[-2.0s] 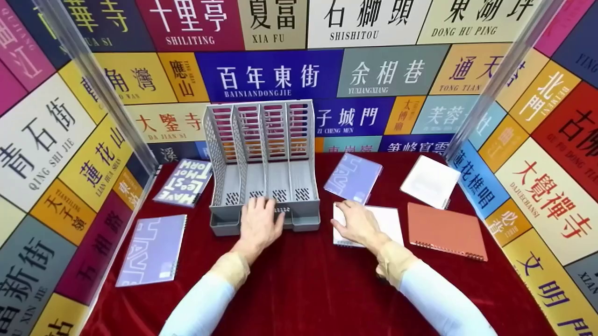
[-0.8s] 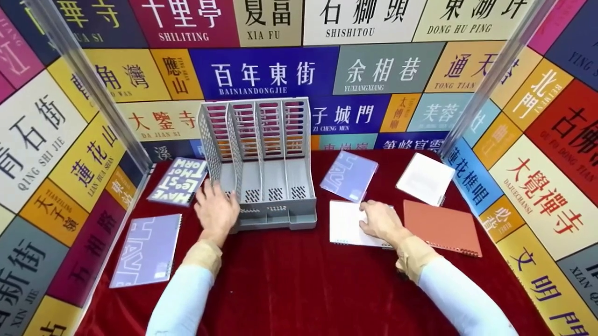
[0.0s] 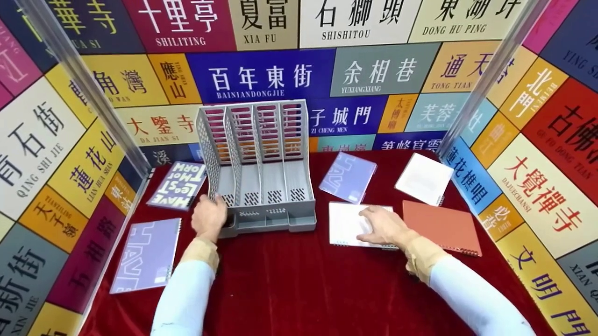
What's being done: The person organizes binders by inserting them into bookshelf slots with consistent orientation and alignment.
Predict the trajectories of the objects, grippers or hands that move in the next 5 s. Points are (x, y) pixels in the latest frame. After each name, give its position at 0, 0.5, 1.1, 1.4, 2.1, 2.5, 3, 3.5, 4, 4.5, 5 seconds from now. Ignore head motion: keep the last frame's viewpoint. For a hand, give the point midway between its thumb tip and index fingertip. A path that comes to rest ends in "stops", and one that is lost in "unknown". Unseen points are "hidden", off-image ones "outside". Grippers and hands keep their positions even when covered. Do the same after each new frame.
white spiral notebook: (362, 225) (362, 225) (363, 224) (363, 223) (364, 216) (358, 211) (350, 207) (340, 194) (333, 185) (323, 175) (315, 159)
right hand: (364, 221) (352, 229) (352, 230) (354, 228) (364, 226) (365, 218) (360, 209) (354, 195) (344, 184) (333, 174) (326, 159)

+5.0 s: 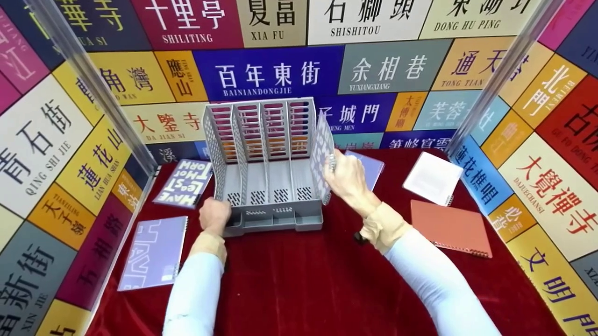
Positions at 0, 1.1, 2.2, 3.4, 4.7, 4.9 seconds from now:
white spiral notebook: (323, 159) (314, 154) (309, 157) (305, 157) stops
right hand: (334, 158) (319, 154) (313, 159) (312, 163) (316, 163) (319, 164)

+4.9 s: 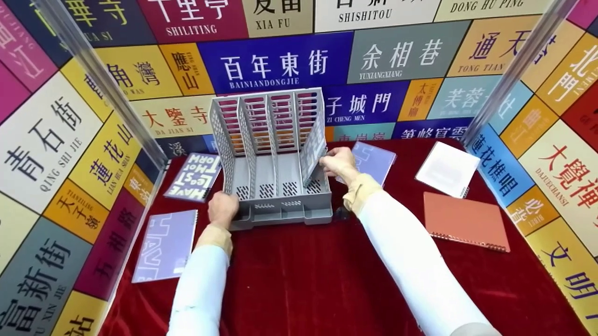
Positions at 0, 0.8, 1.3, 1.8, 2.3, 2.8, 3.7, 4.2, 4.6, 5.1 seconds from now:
right hand: (328, 156) (365, 149) (383, 160) (388, 176) (385, 183) (385, 184) (381, 183) (384, 181) (381, 176) (383, 168)

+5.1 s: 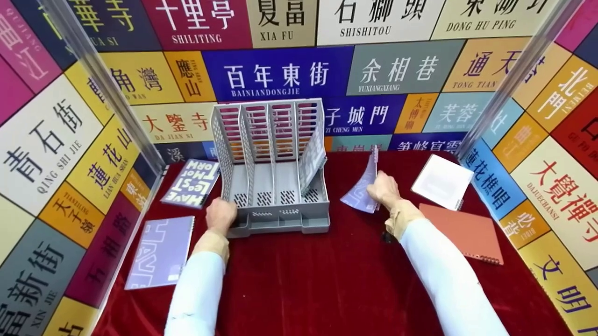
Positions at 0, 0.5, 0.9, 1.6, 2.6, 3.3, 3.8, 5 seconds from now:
purple spiral notebook: (363, 183) (362, 174) (358, 160) (348, 145) (324, 155) (317, 153) (314, 155) (313, 156)
right hand: (380, 178) (375, 167) (370, 158) (360, 148) (336, 153) (326, 156) (322, 157) (316, 175)

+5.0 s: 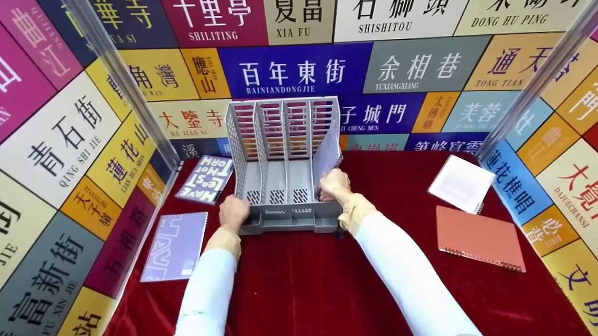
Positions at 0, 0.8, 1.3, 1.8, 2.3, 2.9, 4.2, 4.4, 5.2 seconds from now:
right hand: (329, 174) (329, 180) (332, 180) (345, 182) (382, 185) (422, 200) (453, 236) (453, 238) (466, 235)

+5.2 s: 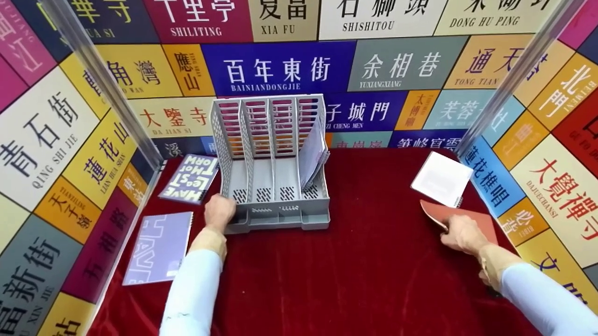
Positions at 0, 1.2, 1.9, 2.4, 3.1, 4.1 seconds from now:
red-brown spiral notebook: (461, 224) (458, 219) (457, 208) (447, 197) (428, 182) (386, 179)
right hand: (448, 228) (453, 224) (459, 208) (457, 202) (442, 186) (405, 180)

